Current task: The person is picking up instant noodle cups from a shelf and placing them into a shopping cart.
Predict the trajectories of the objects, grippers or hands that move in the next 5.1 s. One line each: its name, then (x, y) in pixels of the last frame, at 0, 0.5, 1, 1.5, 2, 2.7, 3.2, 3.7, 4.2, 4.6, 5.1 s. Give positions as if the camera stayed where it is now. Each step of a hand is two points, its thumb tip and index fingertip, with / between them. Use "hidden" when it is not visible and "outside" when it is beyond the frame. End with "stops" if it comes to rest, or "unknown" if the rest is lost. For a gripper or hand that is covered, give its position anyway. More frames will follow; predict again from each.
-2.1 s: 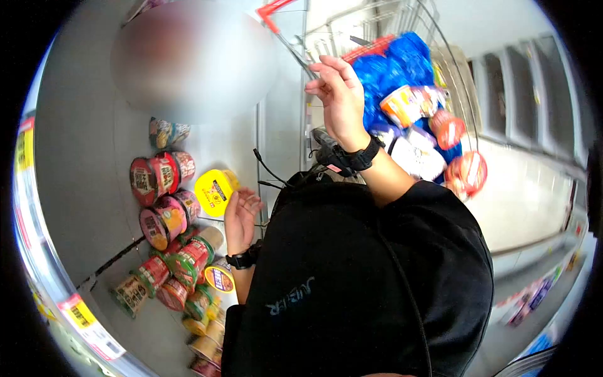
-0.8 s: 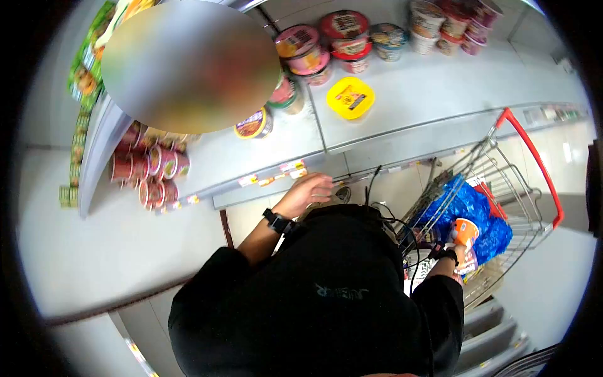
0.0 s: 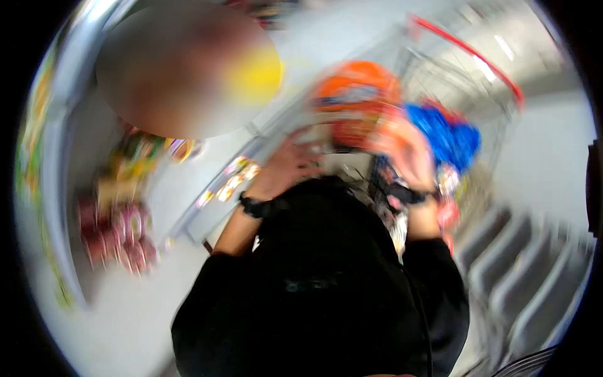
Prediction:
orange instant noodle bowl: (356, 104) (307, 153) (299, 147) (268, 180) (189, 245) (168, 284) (160, 267) (166, 282) (164, 271) (177, 268) (237, 270)
red noodle cup: (446, 202) (446, 202) (440, 213) (458, 200) (290, 155) (142, 215) (128, 142) (115, 111) (112, 115) stops
red noodle cup: (439, 243) (439, 243) (439, 243) hidden hidden hidden hidden hidden hidden hidden (419, 256)
left hand: (286, 144)/(304, 128) (276, 159)/(291, 142) (271, 162)/(288, 147) (249, 198)/(265, 178) (187, 258)/(188, 237) (172, 292)/(172, 278) (164, 277)/(163, 263) (170, 293)/(171, 278) (169, 282)/(167, 266) (179, 279)/(179, 263) (222, 283)/(230, 264)
right hand: (408, 131)/(398, 120) (437, 178)/(440, 179) (435, 200)/(433, 200) (453, 193)/(454, 196) (310, 185)/(316, 171) (147, 215)/(151, 212) (137, 140)/(136, 137) (126, 114)/(128, 111) (159, 173)/(163, 166) (300, 216)/(312, 204) (407, 264)/(410, 263)

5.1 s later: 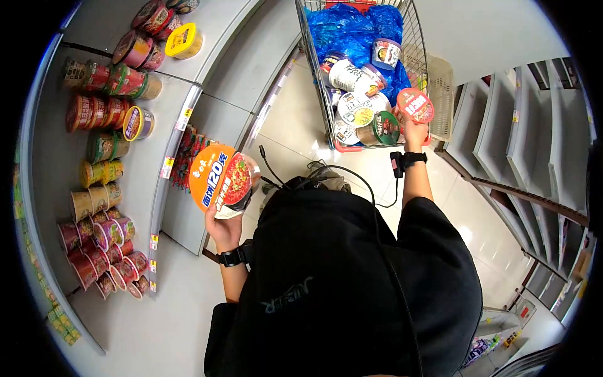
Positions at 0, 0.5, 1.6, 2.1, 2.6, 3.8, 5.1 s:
orange instant noodle bowl: (223, 180) (240, 191) (194, 289) (196, 289) (196, 285) (194, 274) (175, 270)
red noodle cup: (415, 107) (404, 97) (63, 170) (52, 126) (45, 134) stops
left hand: (210, 203)/(215, 182) (235, 215)/(234, 195) (203, 304)/(194, 288) (208, 300)/(199, 288) (207, 299)/(201, 287) (201, 291)/(194, 274) (183, 282)/(181, 271)
right hand: (406, 111)/(410, 115) (411, 100)/(407, 109) (85, 113)/(84, 113) (53, 102)/(60, 92) (59, 100)/(58, 98) (148, 118)/(152, 117) (97, 94)/(101, 97)

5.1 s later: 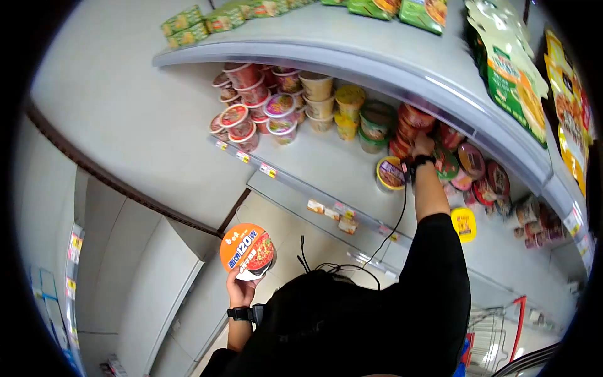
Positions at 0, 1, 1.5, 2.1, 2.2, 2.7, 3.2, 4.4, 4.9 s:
orange instant noodle bowl: (247, 251) (247, 253) (246, 253) (249, 250) (250, 251) (250, 249) (259, 255) (259, 305) (239, 244)
red noodle cup: hidden hidden hidden hidden hidden hidden outside outside (367, 375)
left hand: (237, 265)/(245, 254) (234, 265)/(242, 255) (235, 265)/(242, 257) (238, 262)/(245, 254) (237, 263)/(245, 255) (235, 259)/(245, 249) (241, 249)/(260, 247) (238, 301)/(255, 295) (220, 243)/(239, 238)
right hand: (421, 125)/(416, 130) (419, 132)/(416, 135) (410, 144)/(406, 146) (401, 158)/(408, 151) (401, 158)/(407, 153) (411, 166)/(410, 162) outside outside outside

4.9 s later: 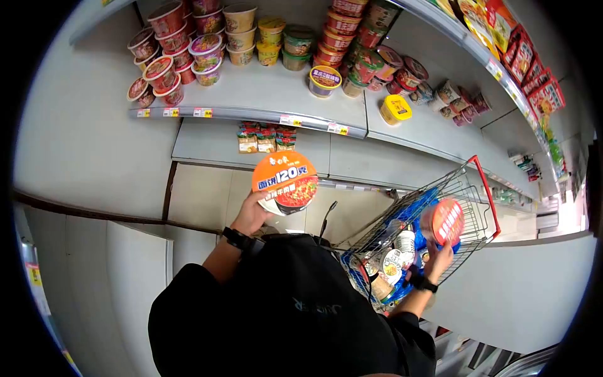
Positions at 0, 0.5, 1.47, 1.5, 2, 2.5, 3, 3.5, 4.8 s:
orange instant noodle bowl: (285, 182) (220, 163) (257, 154) (255, 156) (308, 187) (337, 217) (335, 188) (344, 135) (398, 136)
red noodle cup: (442, 222) (341, 84) (313, 69) stops
white noodle cup with yellow lid picture: (393, 265) (393, 265) (393, 265) (393, 265) (393, 265) (398, 271) (445, 220) (450, 138) (456, 90)
left hand: (265, 190)/(275, 179) (207, 177)/(214, 167) (235, 158)/(249, 156) (233, 154)/(247, 154) (292, 187)/(302, 184) (325, 223)/(330, 214) (322, 191)/(329, 186) (329, 133)/(337, 130) (395, 125)/(394, 133)
right hand: (450, 237)/(445, 237) (359, 89)/(353, 90) (381, 256)/(381, 257) (381, 265)/(381, 265) (392, 296)/(386, 298) (395, 274)/(391, 276) (447, 236)/(438, 229) (459, 150)/(452, 145) (439, 244)/(438, 246)

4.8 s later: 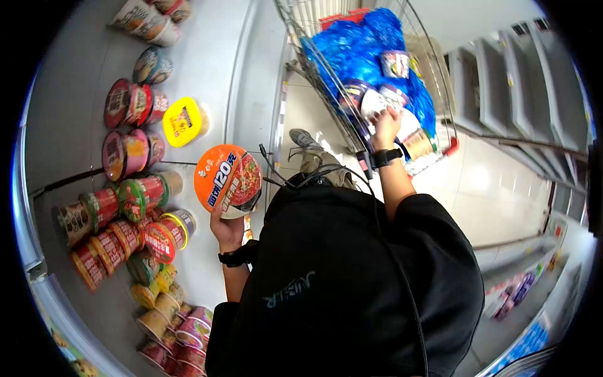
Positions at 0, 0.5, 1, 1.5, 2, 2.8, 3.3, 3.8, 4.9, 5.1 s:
orange instant noodle bowl: (228, 181) (250, 171) (241, 167) (214, 182) (198, 163) (207, 128) (217, 108) (227, 155) (215, 128) (210, 130)
white noodle cup with green lettering: (373, 106) (381, 122) (380, 91) (260, 18) (217, 42) (199, 23) stops
white noodle cup with red-rimmed lid: (407, 123) (407, 123) (407, 123) (407, 123) (407, 123) (407, 123) (407, 123) (407, 123) (390, 17) outside
left hand: (217, 203)/(223, 181) (236, 193)/(245, 172) (232, 192)/(231, 173) (208, 209)/(205, 187) (195, 188)/(190, 171) (200, 147)/(197, 137) (200, 125)/(213, 111) (204, 169)/(222, 151) (201, 149)/(206, 132) (199, 153)/(200, 137)
right hand: (384, 106)/(384, 103) (397, 124)/(394, 133) (398, 93)/(398, 96) (284, 19)/(267, 20) (234, 30)/(227, 34) (222, 12)/(220, 17) (369, 65)/(374, 62) (402, 184)/(403, 182) (398, 44)/(410, 36) outside

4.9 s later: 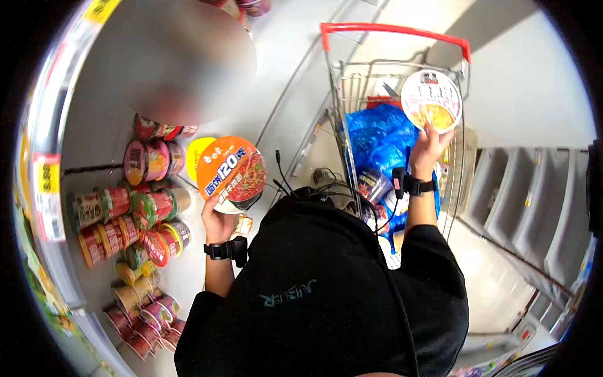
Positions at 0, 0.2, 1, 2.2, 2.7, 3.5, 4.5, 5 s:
orange instant noodle bowl: (231, 173) (226, 175) (211, 193) (263, 158) (246, 162) (213, 298) (221, 324) (219, 324)
white noodle cup with red-rimmed lid: (432, 102) (337, 41) (210, 25) stops
purple noodle cup with white lid: hidden hidden hidden (385, 182) (387, 117) (267, 136) (237, 157) (227, 179)
left hand: (214, 193)/(222, 174) (212, 197)/(215, 177) (207, 217)/(204, 199) (239, 172)/(249, 154) (230, 182)/(233, 166) (216, 315)/(208, 295) (230, 338)/(223, 323) (229, 338)/(222, 325)
right hand: (432, 123)/(447, 114) (354, 49)/(349, 47) (258, 17)/(254, 22) (410, 177)/(398, 176) (388, 121)/(400, 118) (253, 252)/(251, 205) (237, 235)/(231, 208) (229, 253)/(222, 229)

